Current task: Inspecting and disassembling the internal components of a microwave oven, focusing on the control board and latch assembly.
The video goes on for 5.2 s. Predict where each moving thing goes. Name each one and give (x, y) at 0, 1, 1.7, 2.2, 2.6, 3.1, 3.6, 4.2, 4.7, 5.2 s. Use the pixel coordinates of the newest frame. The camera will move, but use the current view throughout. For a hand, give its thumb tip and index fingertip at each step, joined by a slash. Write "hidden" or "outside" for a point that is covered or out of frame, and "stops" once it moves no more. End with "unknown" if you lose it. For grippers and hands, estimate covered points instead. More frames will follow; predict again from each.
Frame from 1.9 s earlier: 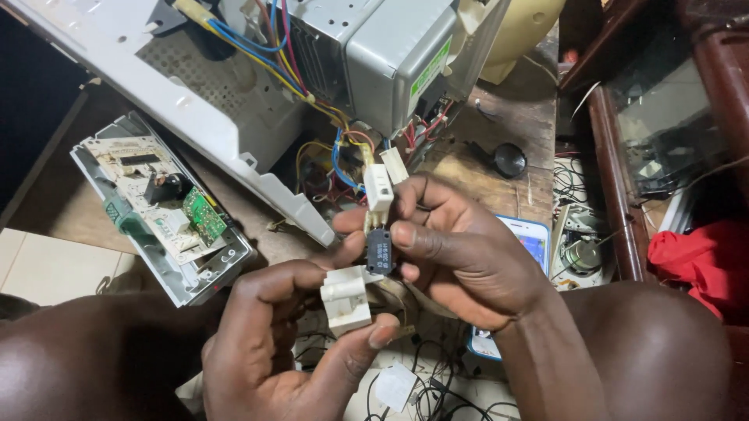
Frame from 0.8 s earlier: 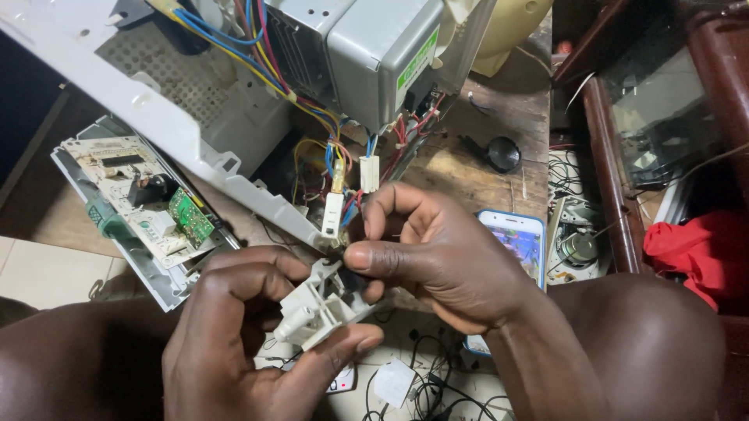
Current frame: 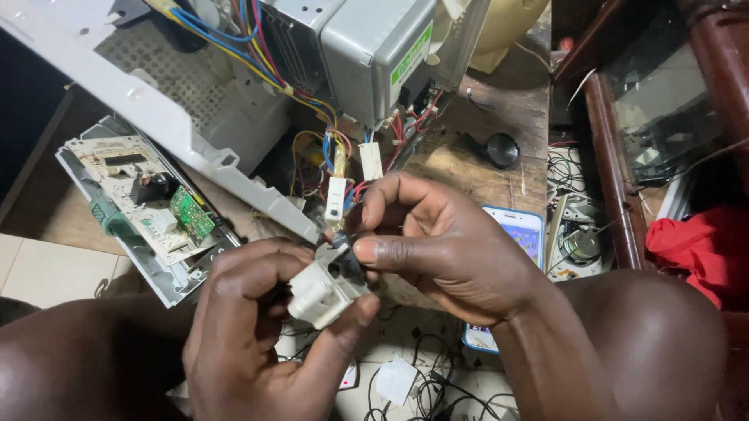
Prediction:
white plastic latch bracket: (325, 290) (337, 331) (314, 311) (288, 319) (326, 296) (327, 275) (324, 273) (323, 267) stops
black microswitch: (349, 262) (348, 249) (312, 262) (313, 278) (353, 260) (353, 254) (354, 253) (349, 257) stops
left hand: (372, 312)/(309, 278) (263, 304)/(288, 257) (264, 334)/(253, 289) (268, 386)/(222, 326) (340, 354)/(286, 311) (330, 326)/(291, 294) (325, 330)/(284, 280) (343, 310)/(300, 261) (328, 306)/(297, 258) (332, 287)/(316, 257)
right hand: (370, 255)/(375, 227) (375, 278)/(345, 229) (331, 267)/(328, 240) (332, 291)/(327, 258) (375, 275)/(353, 241) (375, 271)/(363, 242) (370, 266)/(364, 232) (367, 263)/(359, 234) stops

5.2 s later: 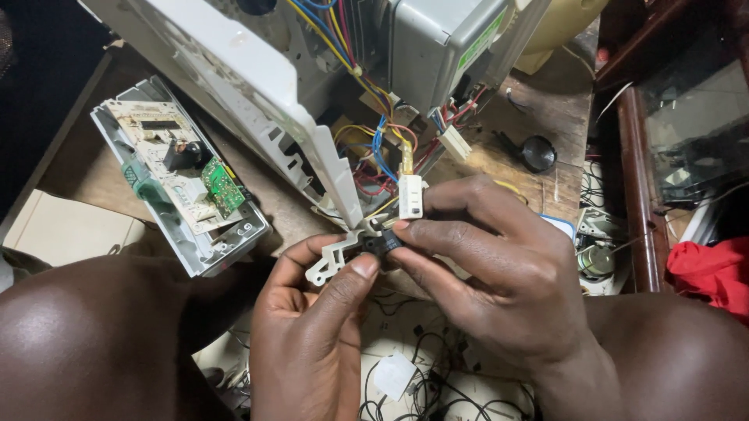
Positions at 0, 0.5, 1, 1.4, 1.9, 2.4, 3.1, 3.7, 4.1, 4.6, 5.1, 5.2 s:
white plastic latch bracket: (351, 248) (366, 245) (376, 249) (378, 245) (378, 239) (379, 241) (379, 240) (392, 244) (399, 243) (393, 237) (394, 246) (393, 246)
black microswitch: (382, 244) (392, 238) (395, 229) (397, 232) (402, 229) (403, 231) (403, 229) (411, 225) (413, 226) (412, 235) stops
left hand: (358, 275)/(342, 243) (360, 253)/(348, 231) (361, 249)/(349, 224) (354, 268)/(346, 244) (359, 274)/(348, 250) (360, 275)/(355, 250) (371, 284)/(349, 248) (375, 284)/(363, 261) (373, 279)/(367, 265) (367, 268)/(358, 255) (373, 265)/(367, 246) (373, 264)/(370, 246)
right hand: (403, 258)/(400, 226) (414, 255)/(413, 222) (420, 250)/(419, 220) (422, 246)/(418, 218) (426, 246)/(419, 217) (427, 244)/(422, 218) (421, 243)/(422, 217) (430, 239)/(427, 206) (431, 229)/(454, 184) (429, 235)/(428, 206) (428, 237)/(429, 214) (424, 238)/(426, 213)

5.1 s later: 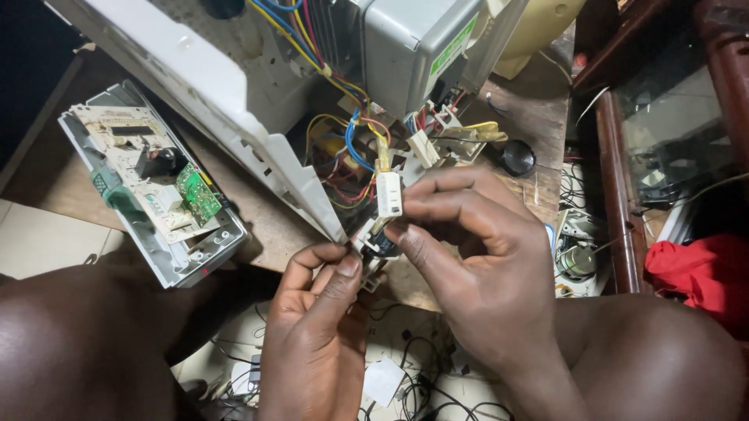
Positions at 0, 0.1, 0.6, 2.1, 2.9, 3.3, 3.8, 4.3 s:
white plastic latch bracket: (372, 251) (371, 252) (385, 260) (401, 246) (407, 230) (412, 225) (414, 220) (413, 218)
left hand: (351, 271)/(345, 251) (350, 270)/(349, 252) (359, 272)/(372, 239) (369, 264)/(379, 243) (360, 260)/(368, 240) (362, 259)/(371, 239) (367, 260)/(378, 235) (368, 264)/(374, 234)
right hand: (403, 243)/(403, 220) (398, 244)/(399, 219) (399, 242)/(398, 217) (415, 238)/(413, 229) (429, 235)/(430, 225) (448, 229)/(446, 210) stops

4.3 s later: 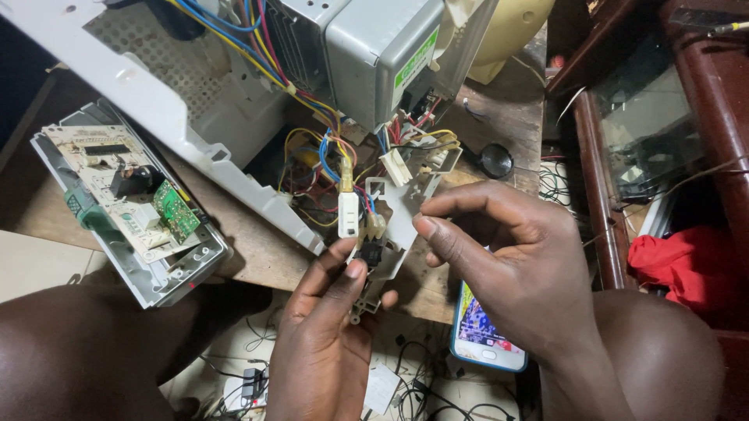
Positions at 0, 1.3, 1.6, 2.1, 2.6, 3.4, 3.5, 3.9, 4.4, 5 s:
white plastic latch bracket: (398, 225) (387, 241) (379, 264) (389, 241) (386, 202) (396, 241) (399, 242) (396, 236) (409, 191) (375, 259)
black microswitch: (370, 253) (371, 251) (369, 256) (378, 258) (376, 256) (378, 248) (377, 252) (376, 252) (381, 261) (388, 244)
left hand: (354, 273)/(360, 242) (354, 276)/(356, 241) (355, 277)/(357, 246) (354, 277)/(359, 252) (356, 271)/(360, 250) (349, 271)/(365, 241) (346, 272)/(363, 241) (354, 274)/(370, 239) (345, 288)/(355, 242) (353, 282)/(362, 230)
right hand: (427, 236)/(424, 218) (399, 251)/(393, 216) (386, 260)/(377, 216) (382, 287)/(363, 208) (385, 280)/(374, 226) (382, 277)/(382, 210) (389, 270)/(386, 215) (389, 256)/(374, 211) (373, 277)/(362, 241) (397, 243)/(383, 198)

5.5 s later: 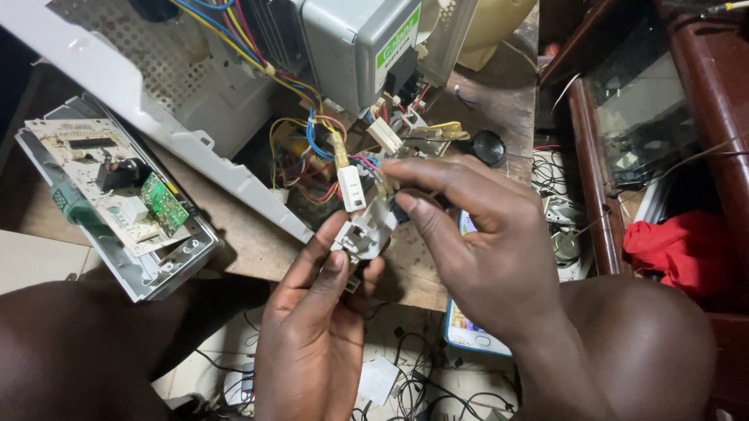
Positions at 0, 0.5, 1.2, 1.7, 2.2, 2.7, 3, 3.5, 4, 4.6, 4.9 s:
white plastic latch bracket: (372, 232) (371, 235) (385, 222) (359, 250) (370, 231) (368, 230) (362, 231) (358, 234) (375, 239) (364, 245) (373, 244)
black microswitch: (398, 208) (405, 197) (353, 235) (360, 232) (395, 212) (399, 212) (390, 218) (378, 224) (385, 221) (371, 226) (375, 215)
left hand: (341, 263)/(351, 220) (319, 267)/(342, 236) (320, 260)/(346, 221) (326, 264)/(345, 224) (336, 267)/(349, 230) (338, 274)/(346, 226) (328, 260)/(346, 219) (324, 256)/(353, 218) (357, 277)/(361, 222) (349, 276)/(357, 216) (355, 273)/(357, 215)
right hand: (405, 211)/(386, 168) (410, 188)/(406, 149) (437, 198)/(432, 178) (362, 227)/(355, 176) (395, 201)/(388, 166) (400, 197)/(396, 166) (395, 206)/(389, 167) (388, 216)/(366, 175) (401, 221)/(366, 199) (401, 241)/(360, 189) (397, 231)/(373, 177)

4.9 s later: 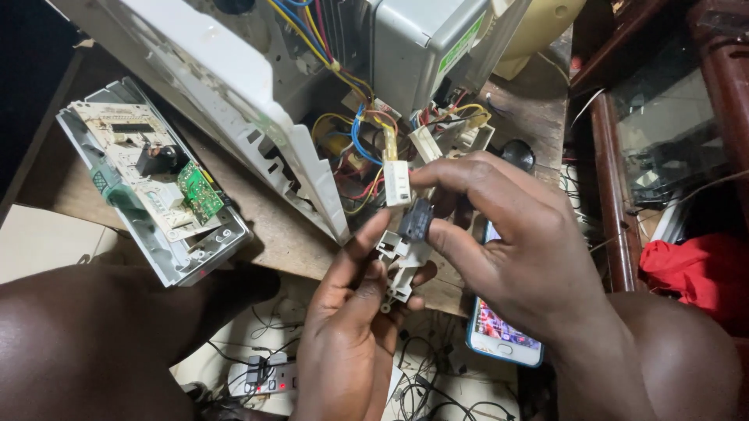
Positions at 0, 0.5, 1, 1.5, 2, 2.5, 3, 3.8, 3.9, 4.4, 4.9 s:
white plastic latch bracket: (404, 248) (402, 249) (408, 262) (396, 245) (398, 251) (410, 269) (410, 279) (413, 266) (411, 266) (409, 274) (430, 272)
black microswitch: (417, 220) (420, 239) (408, 247) (407, 241) (420, 233) (425, 247) (410, 238) (419, 239) (419, 238) (414, 248) (415, 241)
left hand: (386, 276)/(388, 218) (375, 274)/(385, 225) (390, 271)/(387, 233) (397, 264)/(396, 232) (402, 268)/(398, 234) (386, 269)/(396, 237) (386, 268)/(398, 237) (389, 272)/(398, 241) (387, 273)/(398, 241) (387, 269)/(397, 240) (401, 266)/(422, 248)
right hand: (437, 237)/(419, 183) (442, 244)/(430, 195) (440, 248)/(428, 207) (417, 246)/(413, 218) (414, 237)/(401, 173) (447, 230)/(413, 191) (433, 220)/(405, 170) (408, 248)/(407, 224) (411, 249)/(411, 227) (412, 251)/(411, 255) (423, 230)/(412, 206)

